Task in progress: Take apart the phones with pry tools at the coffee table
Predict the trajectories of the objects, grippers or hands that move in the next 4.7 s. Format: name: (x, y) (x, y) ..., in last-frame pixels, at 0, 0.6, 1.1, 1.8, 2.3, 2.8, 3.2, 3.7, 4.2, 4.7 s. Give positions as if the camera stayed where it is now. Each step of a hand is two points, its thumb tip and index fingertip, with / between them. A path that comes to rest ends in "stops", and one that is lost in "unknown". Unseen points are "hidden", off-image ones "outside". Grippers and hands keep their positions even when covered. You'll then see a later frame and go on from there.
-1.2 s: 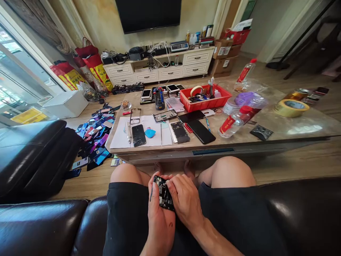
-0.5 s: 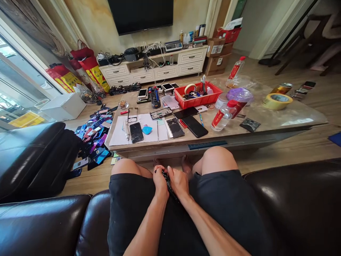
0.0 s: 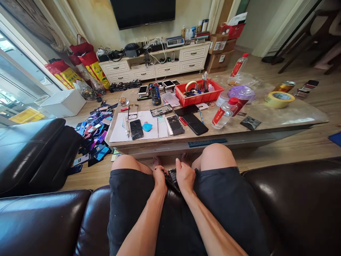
opened black phone body: (169, 181) (172, 187) (175, 184) (188, 170) (163, 164) (150, 155) (146, 152) (142, 153) (144, 151) (151, 156)
black phone battery: (174, 176) (182, 160) (177, 166) (201, 155) (252, 123) stops
black phone screen panel: (175, 125) (175, 125) (175, 125) (175, 125) (175, 125) (175, 125) (173, 123) (178, 115) (168, 138) (173, 151)
left hand: (163, 165)/(163, 168) (173, 158)/(175, 164) (181, 167)/(180, 165) (192, 155)/(194, 155) (152, 141)/(161, 144) (137, 136)/(146, 138) (132, 135)/(140, 136) (128, 135)/(137, 135) (126, 134)/(141, 131) (140, 135)/(149, 139)
right hand: (178, 160)/(177, 169) (185, 143)/(185, 155) (176, 146)/(182, 160) (211, 139)/(207, 149) (264, 114)/(264, 121) unknown

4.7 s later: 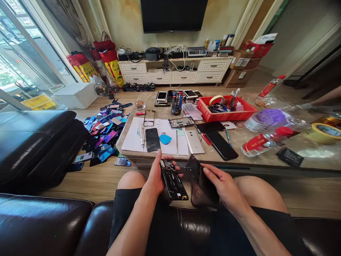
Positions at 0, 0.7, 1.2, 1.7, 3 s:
opened black phone body: (173, 180) (173, 200) (176, 207) hidden (186, 186)
black phone screen panel: (201, 179) (203, 189) (207, 196) (212, 188) (190, 187)
left hand: (161, 149)/(172, 157) (178, 163)/(191, 170) (184, 179)/(196, 184) unknown
right hand: (202, 168)/(195, 164) (204, 180)/(206, 187) (211, 182)/(210, 190) (216, 181)/(211, 182) (198, 179)/(195, 175)

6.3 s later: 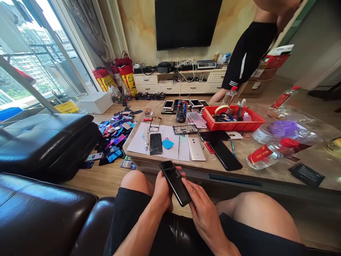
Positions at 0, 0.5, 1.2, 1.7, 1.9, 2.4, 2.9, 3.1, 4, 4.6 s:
opened black phone body: (174, 184) (172, 187) (179, 189) (188, 201) (192, 206) (190, 191) (184, 176) (177, 166) (156, 137) hidden
black phone screen panel: (175, 183) (173, 187) (180, 188) (188, 200) (191, 204) (190, 191) (183, 176) (176, 165) (156, 136) (157, 144)
black smartphone with blue case: (225, 154) (225, 154) (225, 154) (225, 154) (225, 154) (225, 154) (225, 154) (225, 154) (226, 149) (235, 146)
left hand: (173, 167)/(173, 162) (170, 167)/(168, 162) (170, 163)/(177, 168) (186, 175)/(184, 185) (187, 177)/(185, 189) (191, 181)/(193, 191) (187, 177)/(185, 185) (178, 165)/(174, 170) (160, 144)/(163, 136) (170, 146)/(172, 140)
right hand: (191, 197)/(183, 179) (184, 196)/(180, 208) (182, 200)/(192, 217) (194, 184)/(202, 202) (197, 184)/(205, 201) (197, 182)/(196, 199) (186, 185)/(184, 202) (189, 181)/(187, 182) (226, 157)/(234, 152) (246, 150)/(231, 148)

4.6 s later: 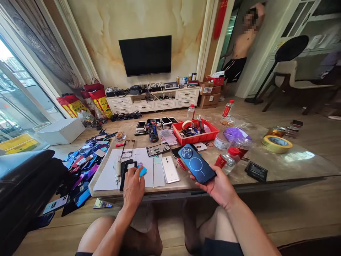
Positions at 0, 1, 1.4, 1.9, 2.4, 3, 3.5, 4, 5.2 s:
gray phone midframe: (158, 149) (158, 149) (158, 149) (155, 150) (155, 150) (148, 175) (146, 174) (149, 169) (132, 144)
left hand: (140, 175)/(143, 167) (164, 182)/(168, 180) (162, 186)/(167, 184) (161, 186)/(166, 184) (144, 168)/(155, 172) (149, 182)/(149, 167) (150, 180)/(146, 167) (153, 171)/(151, 164) (131, 138)/(128, 136)
right hand: (206, 166)/(195, 166) (198, 172)/(200, 169) (197, 176)/(201, 166) (165, 151)/(156, 145) (164, 151)/(155, 145) (167, 178)/(176, 163) (175, 172)/(176, 172) (176, 174)/(175, 176) (176, 172)/(178, 175)

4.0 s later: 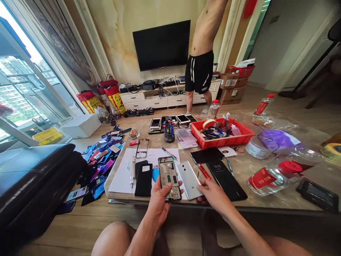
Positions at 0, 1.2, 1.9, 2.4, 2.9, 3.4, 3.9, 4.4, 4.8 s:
gray phone midframe: (169, 178) (147, 146) stops
silver phone with white front: (189, 180) (192, 179) (177, 186) (173, 190) (179, 195) (175, 186) (169, 184) (174, 182) (180, 181)
left hand: (174, 181)/(169, 170) (146, 138)/(143, 135) (171, 169)/(169, 162) (177, 179)/(162, 166) (183, 185)/(168, 166) (184, 188)/(165, 165) (163, 169)/(161, 172) (164, 169)/(161, 174) (163, 169)/(164, 169)
right hand: (198, 184)/(198, 186) (199, 181)/(201, 185) (186, 190)/(185, 199) (184, 206)/(176, 199) (188, 202)/(179, 196) (185, 206)/(176, 192) (183, 204)/(177, 192) (190, 190)/(185, 181) (198, 181)/(191, 180)

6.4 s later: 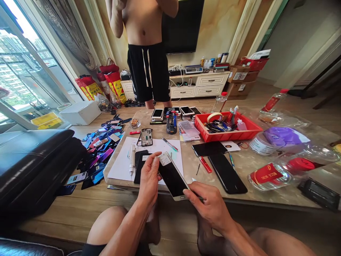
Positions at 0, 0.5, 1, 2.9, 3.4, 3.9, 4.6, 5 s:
silver phone with white front: (173, 176) (171, 179) (170, 190) (177, 189) (183, 167) (181, 166) (185, 177) (185, 178)
left hand: (161, 156)/(162, 154) (175, 168)/(163, 158) (178, 174)/(167, 166) (187, 166)/(177, 164) (188, 158)/(181, 158) (185, 158)/(178, 159) (182, 156)/(180, 161) (180, 154)/(177, 163)
right hand: (185, 189)/(193, 202) (184, 192)/(177, 184) (182, 200)/(175, 202) (208, 143)/(203, 144) (213, 120)/(216, 119) (223, 130)/(221, 129) (200, 167)/(205, 171) (199, 168)/(197, 175)

